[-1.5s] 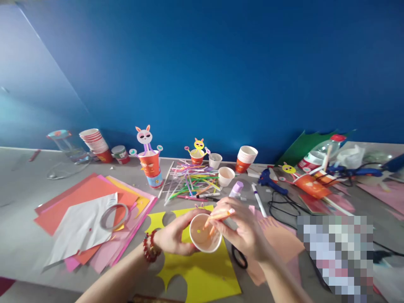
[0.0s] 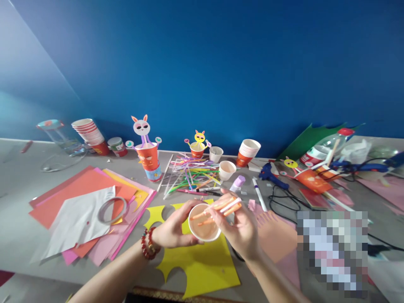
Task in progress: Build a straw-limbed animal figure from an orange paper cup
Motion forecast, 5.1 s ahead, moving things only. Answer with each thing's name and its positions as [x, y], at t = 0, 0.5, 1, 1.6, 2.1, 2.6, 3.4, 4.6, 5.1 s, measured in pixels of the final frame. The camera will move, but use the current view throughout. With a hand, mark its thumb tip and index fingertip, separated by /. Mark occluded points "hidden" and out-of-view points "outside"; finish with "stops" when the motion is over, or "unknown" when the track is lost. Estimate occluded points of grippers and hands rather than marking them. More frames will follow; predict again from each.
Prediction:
orange paper cup: [204, 222] [201, 220] [200, 219] [200, 220] [202, 216] [203, 228] [202, 229] [193, 228] [193, 230]
bundle of orange and white straws: [222, 209] [221, 217] [226, 224] [225, 227] [216, 209] [209, 207] [211, 214] [208, 202] [209, 202]
left hand: [202, 246]/[205, 205] [202, 242]/[204, 204] [204, 240]/[205, 204] [205, 240]/[205, 203] [203, 239]/[202, 200] [204, 247]/[205, 203] [202, 251]/[207, 210] [193, 228]/[205, 211] [195, 225]/[208, 216]
right hand: [213, 211]/[213, 211] [205, 217]/[202, 216] [203, 218]/[201, 223] [201, 220]/[198, 226] [210, 215]/[212, 210] [207, 213]/[204, 216] [217, 213]/[208, 211] [211, 219]/[206, 216] [206, 219]/[198, 212]

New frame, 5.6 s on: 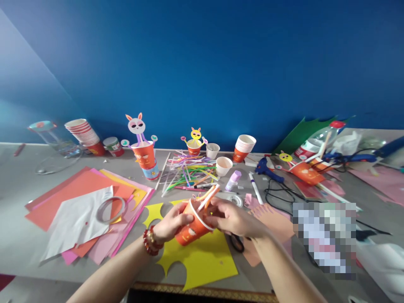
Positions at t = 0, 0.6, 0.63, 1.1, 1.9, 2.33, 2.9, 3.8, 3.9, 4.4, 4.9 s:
orange paper cup: [193, 225] [188, 208] [187, 208] [201, 223] [202, 224] [202, 224] [186, 211] [186, 214] [187, 213] [188, 209] [198, 209]
bundle of orange and white straws: [207, 199] [193, 179] [194, 178] [218, 202] [213, 196] [212, 197] [188, 183] [193, 188] [192, 187] [188, 181] [194, 182]
left hand: [194, 217]/[207, 210] [184, 203]/[189, 185] [184, 203]/[188, 185] [199, 231]/[206, 205] [199, 231]/[207, 204] [202, 232]/[209, 210] [185, 213]/[191, 194] [184, 213]/[186, 192] [183, 210]/[187, 192] [184, 208]/[188, 191] [182, 206]/[182, 202]
right hand: [204, 219]/[196, 209] [201, 207]/[207, 212] [201, 207]/[209, 214] [210, 199]/[208, 201] [203, 206]/[202, 205] [202, 207]/[201, 208] [201, 210]/[208, 218] [211, 211]/[224, 221] [211, 209]/[223, 221] [201, 213]/[197, 188] [200, 218]/[201, 187]

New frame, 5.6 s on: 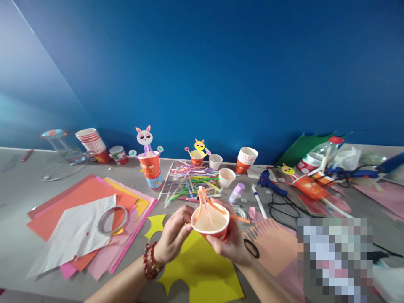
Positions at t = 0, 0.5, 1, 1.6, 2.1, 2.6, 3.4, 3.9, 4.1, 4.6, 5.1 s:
orange paper cup: [212, 223] [217, 221] [209, 222] [208, 222] [204, 221] [200, 225] [207, 235] [204, 234] [203, 233] [198, 230] [195, 228]
bundle of orange and white straws: [204, 202] [207, 206] [201, 203] [198, 203] [200, 197] [204, 201] [218, 210] [216, 210] [217, 210] [204, 204] [203, 200]
left hand: [190, 226]/[194, 232] [191, 225]/[194, 230] [188, 225]/[189, 229] [187, 221]/[190, 227] [196, 233]/[196, 203] [189, 228]/[194, 207] [200, 246]/[206, 217] [200, 237]/[202, 218] [198, 232]/[201, 215] [188, 229]/[193, 212] [184, 226]/[192, 207]
right hand: [205, 231]/[214, 203] [209, 231]/[219, 200] [204, 234]/[211, 202] [205, 236]/[206, 204] [205, 236]/[208, 198] [238, 219]/[222, 201] [214, 212]/[215, 210] [209, 213]/[213, 220] [210, 213]/[214, 219] [225, 218]/[223, 216] [219, 229]/[217, 230]

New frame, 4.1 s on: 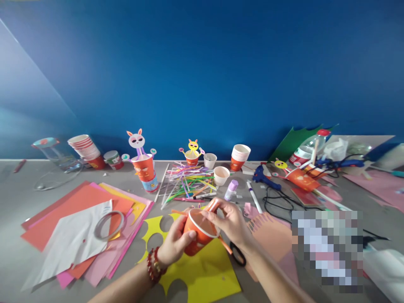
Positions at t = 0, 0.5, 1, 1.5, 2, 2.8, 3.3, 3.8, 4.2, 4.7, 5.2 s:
orange paper cup: [199, 231] [193, 228] [190, 226] [195, 228] [187, 213] [187, 215] [141, 214] [148, 213] stops
bundle of orange and white straws: [211, 208] [199, 202] [197, 199] [201, 204] [186, 186] [189, 187] [155, 195] stops
left hand: [193, 231]/[197, 214] [184, 229]/[189, 211] [180, 226]/[188, 207] [187, 233]/[195, 208] [180, 207]/[187, 198] [185, 215]/[187, 198] [144, 206]/[142, 205] [142, 206]/[140, 201] [132, 210]/[126, 217] [192, 248]/[195, 227] [195, 248]/[196, 224]
right hand: [204, 211]/[209, 217] [218, 215]/[216, 213] [212, 226]/[210, 227] [206, 208]/[203, 207] [205, 220]/[203, 225] [190, 241]/[195, 245] [199, 232]/[202, 242] [208, 222]/[205, 215] [201, 219]/[200, 211] [203, 220]/[201, 210] [197, 213]/[191, 214]

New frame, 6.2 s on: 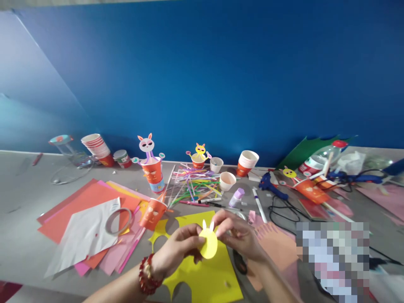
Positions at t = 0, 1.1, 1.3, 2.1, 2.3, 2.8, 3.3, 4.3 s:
yellow paper bunny head cutout: [208, 242] [207, 235] [207, 234] [207, 233] [204, 238] [188, 205] [204, 209] [209, 216]
purple and white glue stick: [236, 198] [236, 198] [236, 198] [236, 199] [234, 199] [196, 231] [223, 231] [223, 235]
purple glue stick cap: [240, 193] [240, 193] [240, 193] [239, 194] [237, 195] [187, 222] [189, 218] [194, 209]
left hand: [203, 234]/[203, 239] [204, 235]/[200, 247] [203, 236]/[200, 247] [204, 234]/[196, 245] [200, 237]/[203, 241] [188, 206]/[189, 217] [204, 206]/[201, 212] [204, 226]/[210, 231]
right hand: [219, 234]/[218, 238] [242, 226]/[237, 224] [241, 225]/[238, 223] [235, 201]/[240, 196] [231, 199]/[231, 198] [194, 237]/[194, 237] [223, 232]/[220, 225] [216, 236]/[218, 227]

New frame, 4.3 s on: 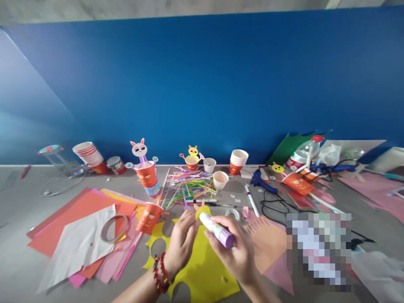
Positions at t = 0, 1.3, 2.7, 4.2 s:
yellow paper bunny head cutout: [202, 213] [204, 218] [178, 209] [188, 209]
purple and white glue stick: [217, 230] [227, 224] [234, 216] [209, 232]
purple glue stick cap: [187, 204] [187, 204] [187, 204] [196, 222]
left hand: [198, 222]/[205, 227] [196, 229]/[198, 220] [171, 215]/[170, 208] [186, 211]/[196, 216]
right hand: [210, 231]/[211, 222] [212, 223]/[213, 219] [234, 215]/[231, 208] [209, 234]/[207, 231]

